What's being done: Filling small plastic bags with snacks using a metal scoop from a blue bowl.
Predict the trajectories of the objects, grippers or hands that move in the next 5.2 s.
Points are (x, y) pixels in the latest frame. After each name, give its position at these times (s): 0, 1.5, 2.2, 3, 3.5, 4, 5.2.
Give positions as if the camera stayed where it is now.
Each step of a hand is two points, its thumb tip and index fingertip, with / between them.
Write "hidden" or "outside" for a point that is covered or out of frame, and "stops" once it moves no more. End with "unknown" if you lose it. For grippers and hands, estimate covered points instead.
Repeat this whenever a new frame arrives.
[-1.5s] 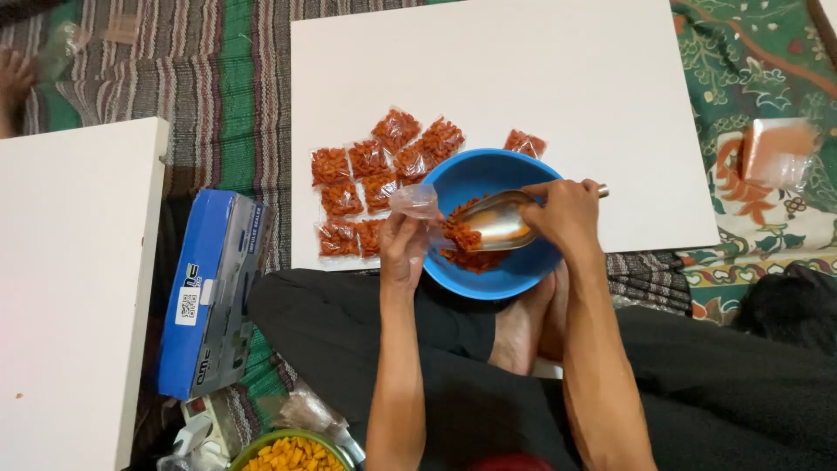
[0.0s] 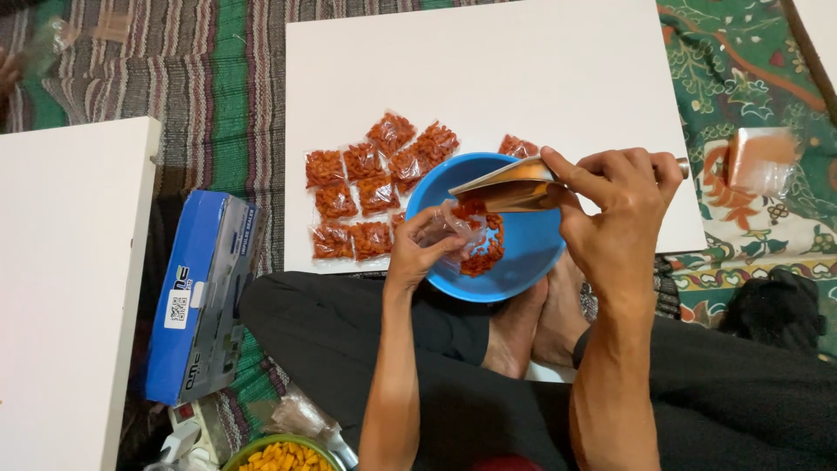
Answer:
metal scoop: (521, 186) (503, 194) (501, 198) (484, 233) (505, 216) (546, 189) (521, 178)
small clear plastic bag: (452, 229) (438, 232) (435, 220) (428, 219) (412, 218) (455, 222) (452, 225)
left hand: (471, 246)/(457, 215) (451, 243)/(443, 206) (458, 240)/(441, 200) (430, 229)/(419, 202) (419, 225)/(407, 203) (460, 239)/(447, 207) (468, 239)/(454, 199)
right hand: (542, 180)/(542, 155) (537, 200)/(523, 161) (525, 193)/(517, 168) (498, 225)/(492, 215) (529, 200)/(525, 190) (577, 170)/(573, 158) (565, 158)/(535, 145)

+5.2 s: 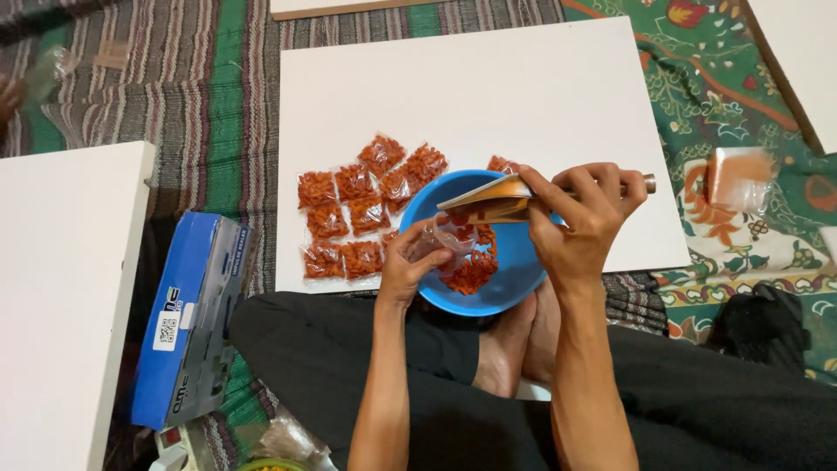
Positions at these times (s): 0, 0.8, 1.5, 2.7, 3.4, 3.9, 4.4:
metal scoop: (504, 200) (492, 206) (487, 249) (484, 266) stops
small clear plastic bag: (441, 243) (444, 240) (431, 247) (451, 245) (447, 240) (442, 228) (447, 224)
left hand: (456, 257)/(442, 219) (455, 257)/(439, 219) (445, 251)/(435, 241) (457, 263)/(451, 243) (459, 260)/(454, 243) (457, 260)/(440, 224) (425, 235)/(428, 227)
right hand: (544, 181)/(515, 170) (536, 188)/(505, 175) (501, 252)/(499, 232) (457, 243)/(454, 237) (458, 232)/(457, 224) (468, 230)/(467, 228) (455, 242)/(464, 232)

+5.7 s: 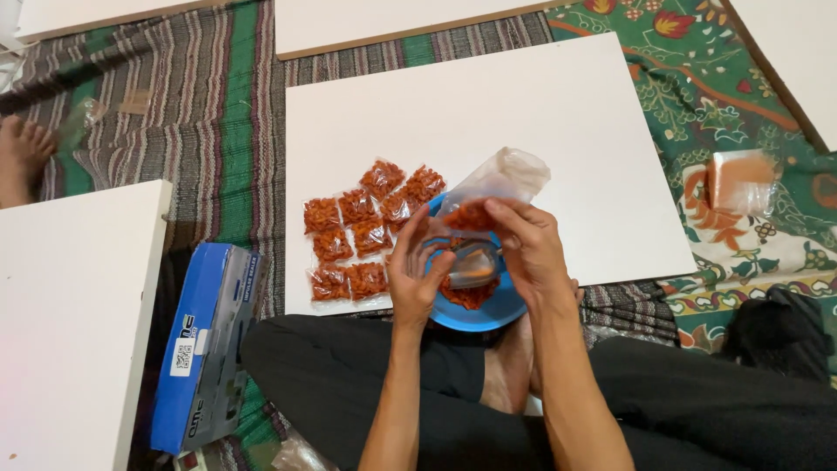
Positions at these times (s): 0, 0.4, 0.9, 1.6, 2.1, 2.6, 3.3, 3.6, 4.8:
small clear plastic bag: (489, 192) (484, 206) (446, 245) (445, 255) (446, 258) (440, 259) (408, 265) stops
left hand: (456, 251)/(427, 208) (438, 226)/(439, 221) (434, 236)/(429, 234) (441, 245)/(430, 235) (437, 248)/(435, 244) (428, 261)/(434, 252) (388, 269)/(404, 264) (393, 270)/(405, 267) (398, 271)/(407, 265)
right hand: (487, 201)/(485, 199) (468, 217)/(480, 204) (450, 258)/(456, 258) (456, 244)/(451, 242) (460, 248)/(462, 246) (451, 246)/(453, 243) (490, 260)/(501, 234) (492, 260)/(497, 247) (495, 255)/(480, 241)

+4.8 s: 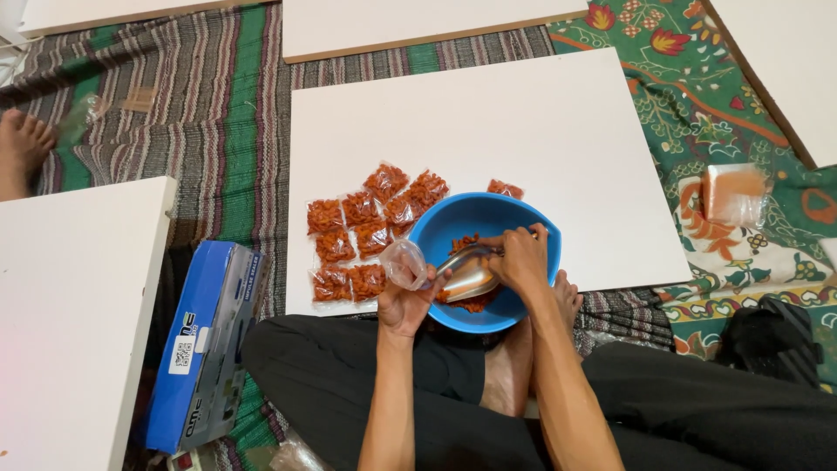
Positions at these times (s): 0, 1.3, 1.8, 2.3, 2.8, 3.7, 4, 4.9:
metal scoop: (471, 273) (528, 228) (513, 219) (495, 212) (518, 210) (480, 273) stops
small clear plastic bag: (405, 266) (446, 255) (452, 255) (457, 253) (451, 250) (454, 250) (468, 243) (458, 256)
left hand: (399, 273)/(408, 266) (446, 266)/(444, 238) (458, 268)/(453, 237) (451, 266)/(455, 242) (446, 264)/(447, 247) (452, 261)/(445, 241) (457, 250)/(454, 256) (445, 263)/(434, 277)
right hand: (494, 259)/(479, 245) (561, 207)/(558, 186) (545, 193)/(534, 179) (530, 190)/(520, 193) (563, 200)/(560, 186) (468, 225)/(465, 225) (473, 223)/(468, 228) (476, 242)/(476, 242)

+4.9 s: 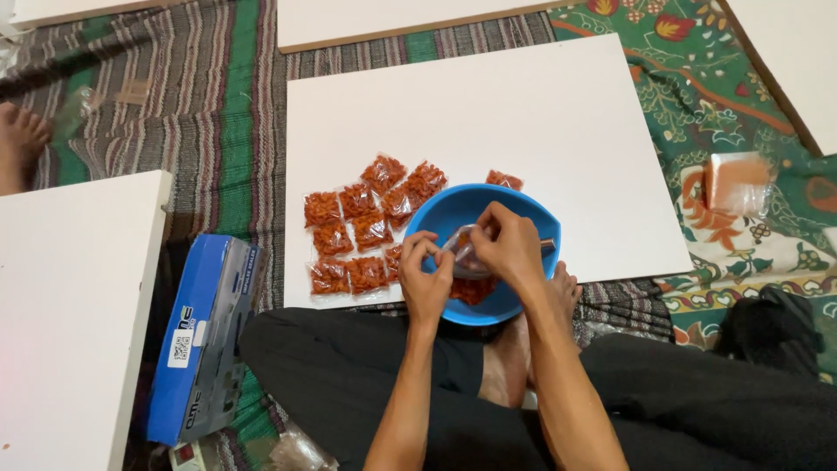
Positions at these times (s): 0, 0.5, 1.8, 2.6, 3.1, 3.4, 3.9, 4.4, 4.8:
metal scoop: (476, 266) (476, 266) (481, 261) (539, 210) (497, 193) (477, 193) (486, 238) (468, 267) (468, 267)
small clear plastic bag: (460, 247) (466, 247) (424, 248) (440, 242) (450, 241) (447, 244) (437, 234) (434, 233) (449, 201)
left hand: (446, 254)/(436, 269) (423, 235)/(451, 224) (416, 252)/(410, 237) (428, 251)/(418, 227) (438, 247)/(436, 225) (429, 251)/(440, 231) (410, 246)/(422, 232) (409, 251)/(424, 229) (412, 247)/(428, 216)
right hand: (479, 233)/(479, 233) (472, 231)/(479, 233) (493, 246)/(502, 237) (583, 192)/(564, 181) (538, 159)/(557, 158) (532, 155)/(539, 141) (505, 251)/(499, 210) (427, 242)/(413, 224) (464, 204)/(452, 209)

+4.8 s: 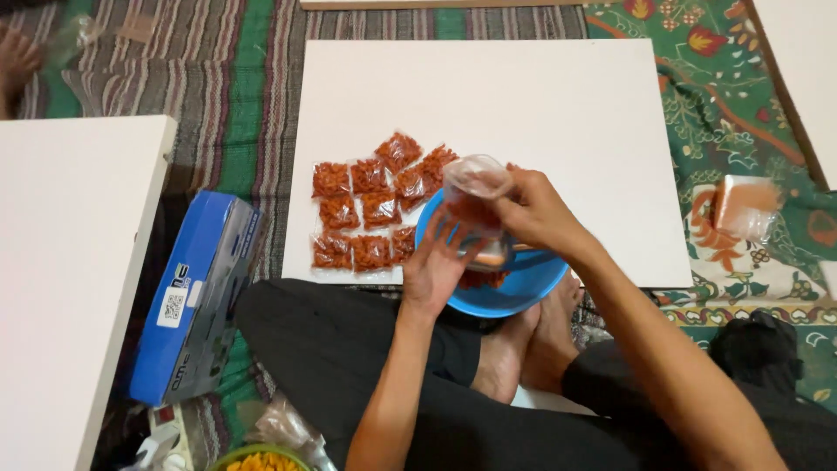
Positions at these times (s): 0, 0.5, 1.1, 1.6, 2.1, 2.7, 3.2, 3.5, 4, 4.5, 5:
metal scoop: (494, 254) (494, 254) (492, 248) (491, 245) (494, 214) (491, 249) (555, 190) (551, 168) (517, 188) (530, 200) (501, 268)
small clear plastic bag: (475, 192) (502, 206) (496, 237) (448, 241) (426, 239) (426, 237) (447, 231) (466, 231) (462, 236) (459, 237) (470, 239)
left hand: (427, 235)/(444, 206) (480, 235)/(480, 205) (473, 235)/(483, 230) (400, 230)/(420, 222) (393, 233)/(408, 223) (391, 231)/(409, 221) (416, 232)/(427, 216) (434, 235)/(442, 220) (433, 235)/(444, 224) (425, 235)/(445, 228) (436, 239)/(450, 222)
right hand: (490, 197)/(477, 201) (523, 245)/(504, 151) (507, 233)/(503, 219) (503, 236)/(514, 213) (511, 198)/(494, 188) (508, 228)/(495, 219) (602, 170)/(572, 145) (598, 127)/(574, 112) (554, 133)/(530, 124) (573, 205)/(559, 163) (500, 214)/(498, 198)

